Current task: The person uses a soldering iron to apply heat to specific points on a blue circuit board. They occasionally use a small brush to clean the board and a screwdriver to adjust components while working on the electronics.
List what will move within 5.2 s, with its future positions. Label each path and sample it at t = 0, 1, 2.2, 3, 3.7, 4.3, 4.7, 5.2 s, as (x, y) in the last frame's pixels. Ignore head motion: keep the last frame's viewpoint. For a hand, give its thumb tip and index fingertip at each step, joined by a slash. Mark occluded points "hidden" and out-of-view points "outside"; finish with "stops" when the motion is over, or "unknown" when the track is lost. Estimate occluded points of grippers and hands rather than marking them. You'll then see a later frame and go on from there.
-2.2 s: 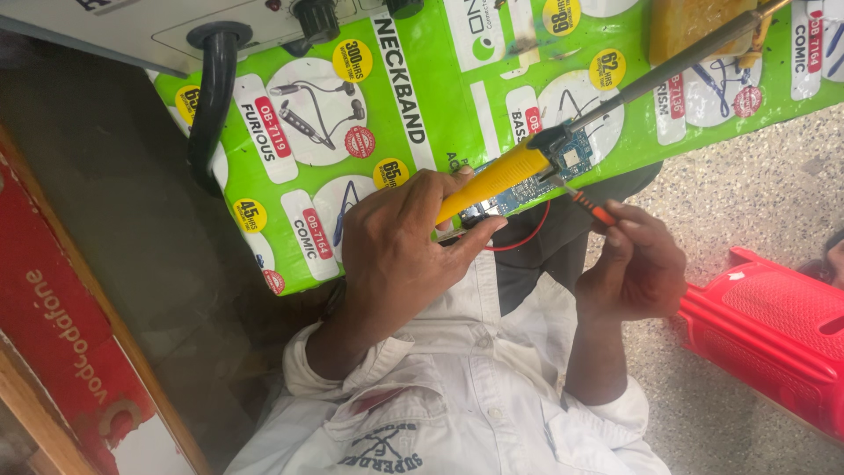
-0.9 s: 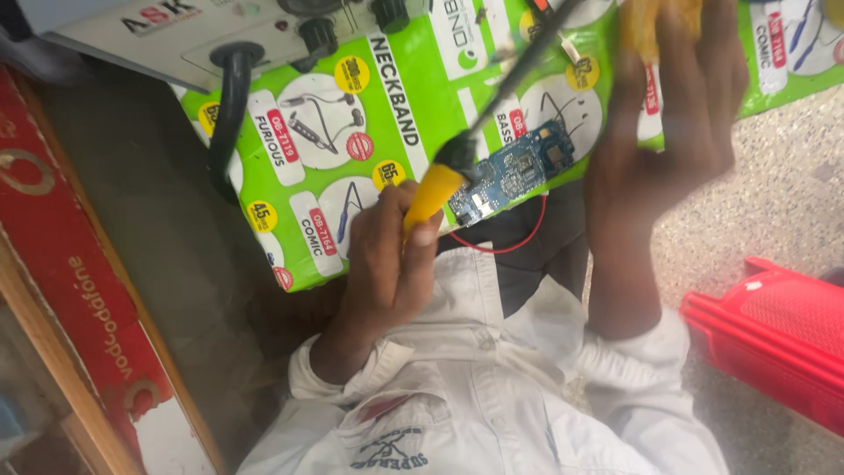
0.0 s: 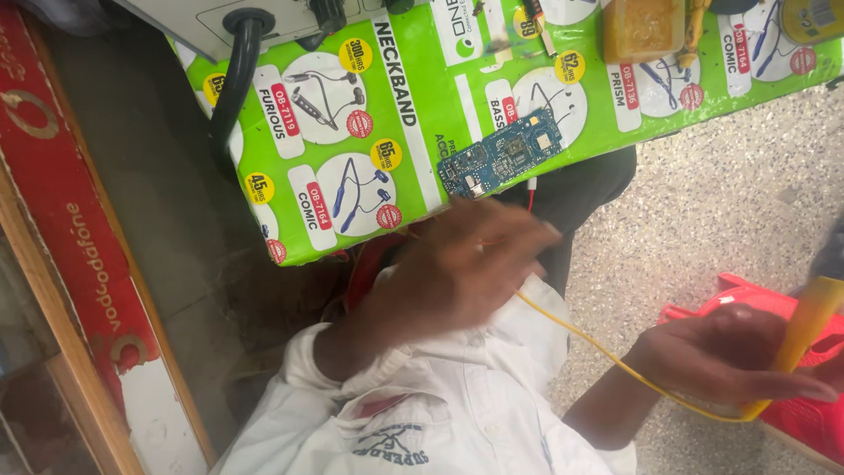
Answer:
yellow-handled soldering iron: (820, 301) (612, 316) (606, 319) (602, 312) (590, 306) (594, 305) stops
left hand: (534, 278)/(542, 245) (473, 225)/(462, 179) (475, 224)/(462, 150) (475, 226)/(454, 178) (475, 221)/(448, 189) stops
right hand: (773, 379)/(808, 344) (649, 357)/(636, 337) (646, 357)/(629, 335) (641, 349)/(620, 333) (630, 342)/(614, 323) (634, 341)/(620, 322) stops

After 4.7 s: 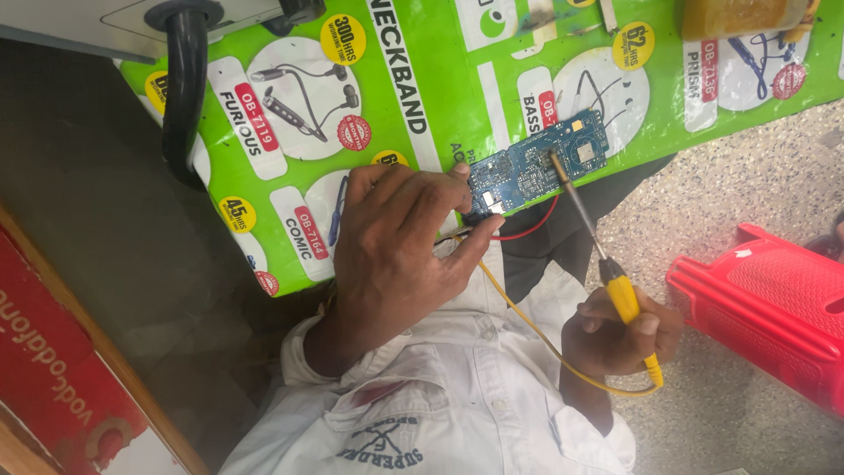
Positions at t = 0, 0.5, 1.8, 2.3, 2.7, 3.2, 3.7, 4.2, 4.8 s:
right hand: (656, 321)/(641, 301) (655, 326)/(641, 302) (649, 328)/(644, 304) (654, 327)/(644, 305) (661, 328)/(648, 306) (657, 325)/(643, 306) (659, 327)/(644, 305) (658, 330)/(646, 311) (653, 343)/(643, 314)

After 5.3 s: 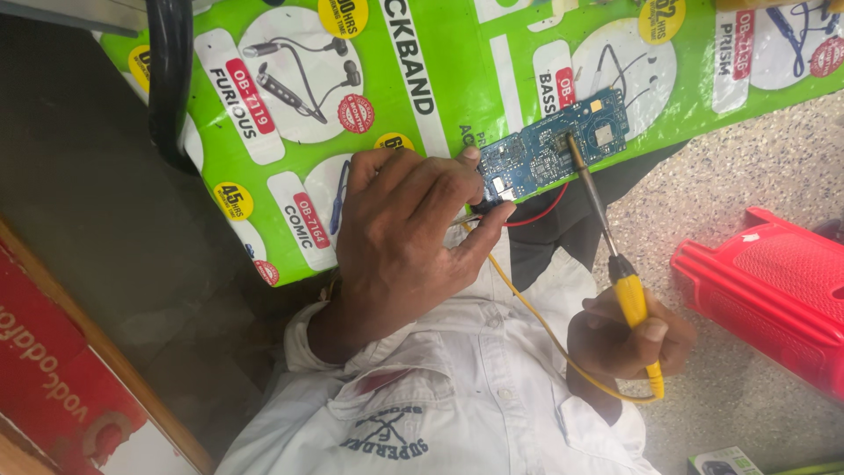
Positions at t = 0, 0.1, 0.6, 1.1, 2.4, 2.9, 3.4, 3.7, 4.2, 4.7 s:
right hand: (658, 334)/(652, 303) (656, 336)/(651, 304) (660, 333)/(647, 301) (664, 338)/(655, 305) (666, 327)/(633, 297) (655, 328)/(630, 298) (664, 335)/(629, 304) (665, 336)/(635, 308) (671, 334)/(653, 310) (672, 321)/(650, 310)

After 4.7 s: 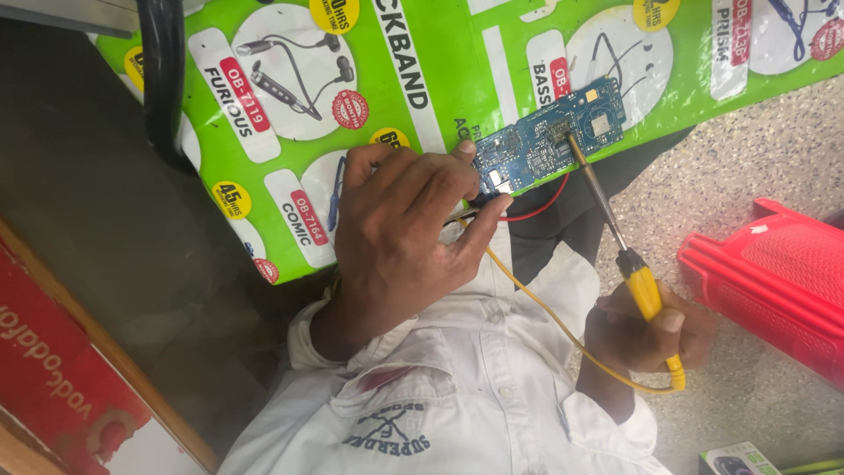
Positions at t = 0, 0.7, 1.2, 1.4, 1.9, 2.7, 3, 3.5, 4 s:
yellow-handled soldering iron: (636, 272) (613, 273) (623, 270) (620, 269) (628, 267) (606, 268) (606, 262) (602, 259) (609, 248)
blue circuit board: (546, 137) (544, 136) (546, 133) (546, 133) (544, 140) (540, 136) (536, 136) (531, 134) (523, 137)
left hand: (502, 202)/(475, 172) (499, 196)/(472, 172) (503, 195)/(476, 161) (501, 194)/(475, 165) (502, 195)/(476, 135) (501, 197)/(473, 126) (500, 203)/(473, 116) (492, 204)/(476, 124) (482, 198)/(466, 139)
right hand: (677, 314)/(655, 303) (658, 319)/(644, 290) (660, 323)/(648, 295) (661, 318)/(651, 292) (676, 318)/(668, 291) (639, 319)/(644, 284) (643, 302)/(640, 273) (638, 298)/(631, 273) (647, 272)/(649, 260)

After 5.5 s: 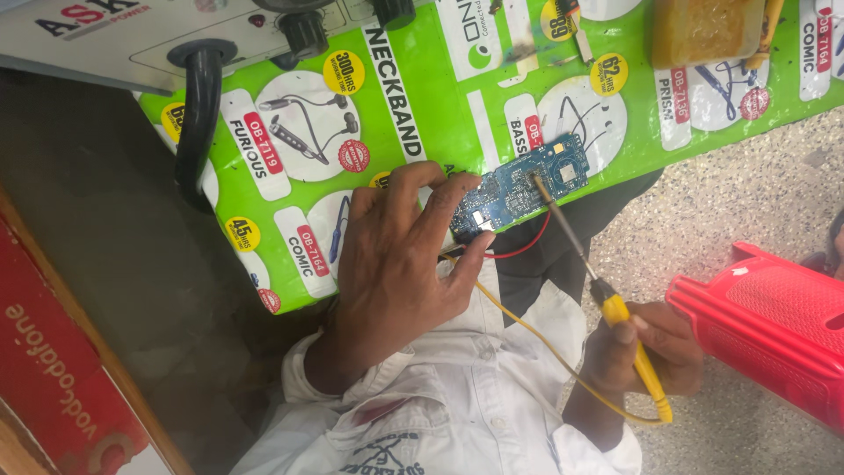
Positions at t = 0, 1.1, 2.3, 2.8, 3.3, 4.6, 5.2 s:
yellow-handled soldering iron: (608, 300) (604, 303) (598, 299) (604, 295) (602, 296) (596, 309) (592, 309)
right hand: (621, 331)/(643, 329) (616, 329)/(637, 334) (618, 331)/(633, 333) (628, 326)/(640, 329) (627, 324)/(638, 330) (614, 335)/(620, 338) (600, 334)/(624, 332)

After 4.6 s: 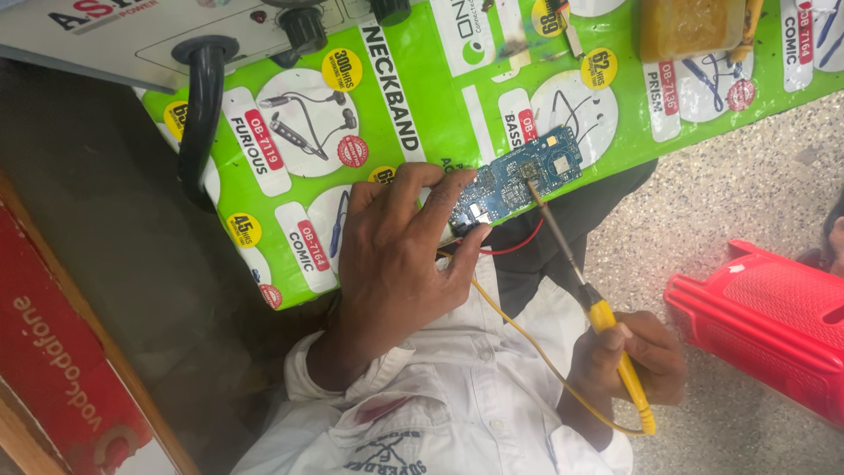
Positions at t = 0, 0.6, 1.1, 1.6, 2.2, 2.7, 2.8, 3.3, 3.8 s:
right hand: (613, 330)/(619, 334) (599, 329)/(623, 327) (586, 323)/(614, 323) (591, 327)/(609, 324) (598, 331)/(619, 335) (601, 341)/(616, 337) (599, 336)/(615, 337) (611, 336)/(630, 340) (620, 340)/(633, 337)

